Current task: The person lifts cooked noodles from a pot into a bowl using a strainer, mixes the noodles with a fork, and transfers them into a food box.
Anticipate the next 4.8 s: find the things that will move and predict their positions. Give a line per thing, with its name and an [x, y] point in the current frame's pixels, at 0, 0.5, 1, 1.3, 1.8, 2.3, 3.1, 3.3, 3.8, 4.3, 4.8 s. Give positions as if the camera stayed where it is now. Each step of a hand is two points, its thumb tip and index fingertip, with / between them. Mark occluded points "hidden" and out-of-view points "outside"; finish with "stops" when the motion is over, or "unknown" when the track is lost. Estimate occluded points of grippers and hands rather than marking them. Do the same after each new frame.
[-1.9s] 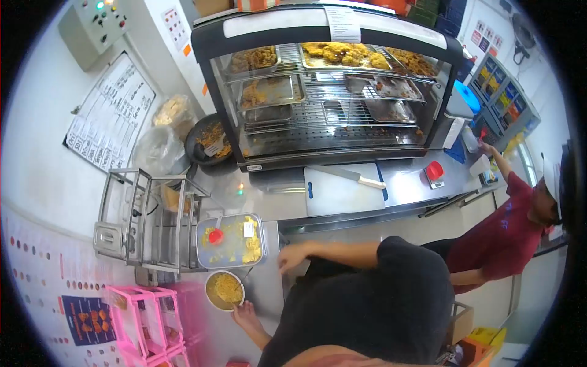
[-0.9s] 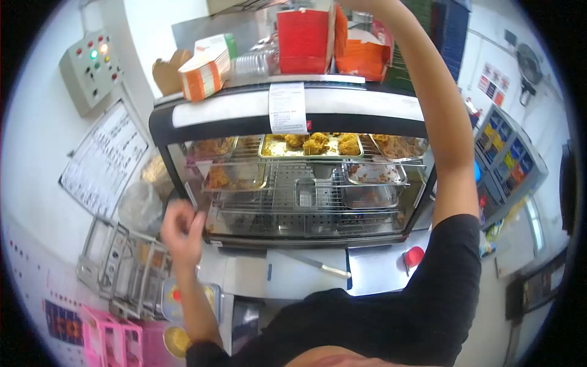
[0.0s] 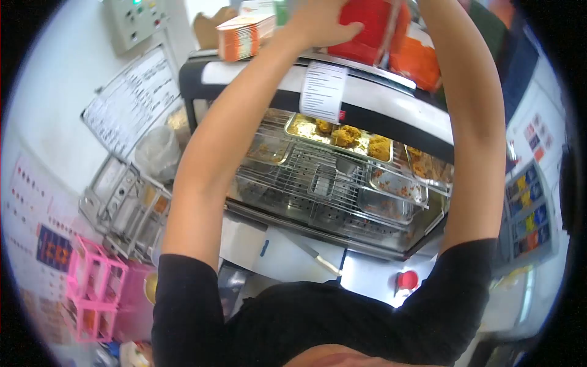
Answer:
metal bowl of noodles: [151, 287] [151, 287] [151, 287] [151, 287] [151, 287] [153, 289] [159, 289] [160, 289] [162, 293] stops
red and white paper food box: hidden [124, 214] [137, 341] [146, 330] [137, 331] stops
metal fork: [182, 284] [182, 284] [182, 284] [182, 284] [159, 270] [168, 270] [173, 278] [170, 278] [159, 273] [162, 274] [171, 278]

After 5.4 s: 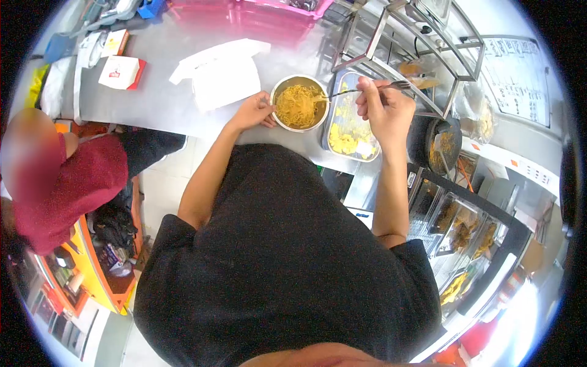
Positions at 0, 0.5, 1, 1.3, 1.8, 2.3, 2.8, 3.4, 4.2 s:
metal bowl of noodles: [300, 103] [298, 104] [299, 108] [301, 113] [296, 114] [271, 117] [220, 115] [171, 107] [178, 113]
metal fork: [358, 90] [347, 85] [316, 97] [320, 104] [340, 113] [319, 120] [279, 97] [220, 78] [198, 34]
portion of yellow noodles: hidden hidden hidden hidden hidden hidden hidden [177, 104] [168, 73]
left hand: [276, 107]/[271, 105] [275, 108]/[270, 105] [276, 110]/[273, 108] [280, 113]/[275, 110] [273, 119]/[274, 113] [248, 130]/[252, 118] [206, 136]/[206, 121] [170, 130]/[170, 120] [176, 137]/[175, 127]
right hand: [356, 83]/[356, 93] [361, 75]/[347, 84] [315, 95]/[313, 100] [322, 102]/[320, 111] [363, 109]/[349, 114] [340, 115]/[326, 119] [295, 85]/[284, 94] [222, 64]/[220, 81] [250, 1]/[231, 14]

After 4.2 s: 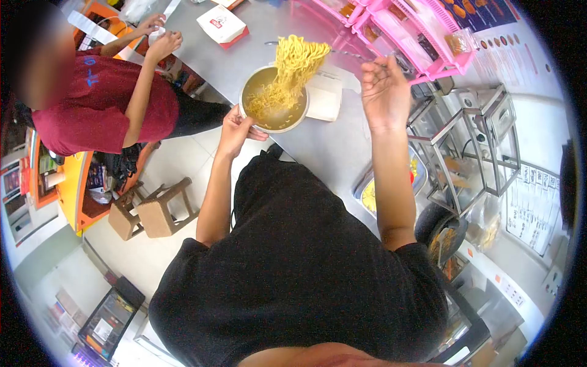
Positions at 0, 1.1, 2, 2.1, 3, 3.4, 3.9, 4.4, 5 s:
metal bowl of noodles: [274, 99] [275, 107] [276, 108] [276, 108] [276, 110] [276, 112] [270, 124] [275, 112] [295, 97]
metal fork: [341, 52] [376, 27] [350, 48] [351, 47] [389, 33] [381, 27] [372, 43] [366, 54] [323, 71]
portion of yellow noodles: [297, 62] [287, 50] [286, 69] [286, 68] [293, 51] [290, 54] [330, 50] [327, 62] [335, 107]
left hand: [253, 116]/[256, 107] [255, 119]/[258, 109] [257, 122]/[260, 115] [258, 122]/[261, 114] [258, 123]/[260, 114] [257, 124]/[260, 114] [248, 133]/[254, 121] [252, 129]/[255, 120] [254, 113]/[255, 106]
right hand: [394, 58]/[377, 58] [447, 40]/[425, 36] [423, 60]/[396, 56] [420, 60]/[393, 58] [449, 50]/[432, 48] [443, 52]/[427, 50] [496, 50]/[486, 41] [422, 68]/[402, 66] [318, 71]/[320, 72]

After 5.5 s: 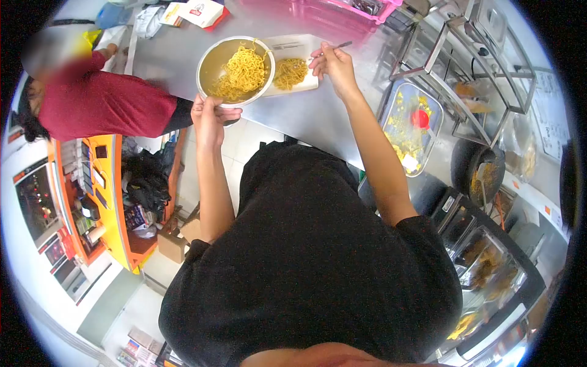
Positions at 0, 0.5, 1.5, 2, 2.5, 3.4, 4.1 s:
metal bowl of noodles: [236, 72] [238, 78] [324, 108] stops
red and white paper food box: [293, 66] [293, 66] [293, 66] [293, 66] [270, 67] stops
metal fork: [327, 50] [292, 36] [297, 61] [287, 67] [276, 67] [290, 80] [287, 79]
portion of yellow noodles: [290, 72] [290, 72] [260, 73] [246, 75] [250, 79] stops
left hand: [217, 97]/[218, 91] [223, 100]/[224, 94] [308, 116]/[311, 114] [287, 113]/[286, 113] [251, 90]/[251, 80] [251, 86]/[248, 77] [246, 79]/[248, 70]
right hand: [323, 43]/[313, 54] [338, 4]/[320, 18] [306, 52]/[306, 58] [295, 64]/[294, 76] [269, 62]/[273, 69] [285, 78]/[286, 91] [288, 80]/[288, 82]

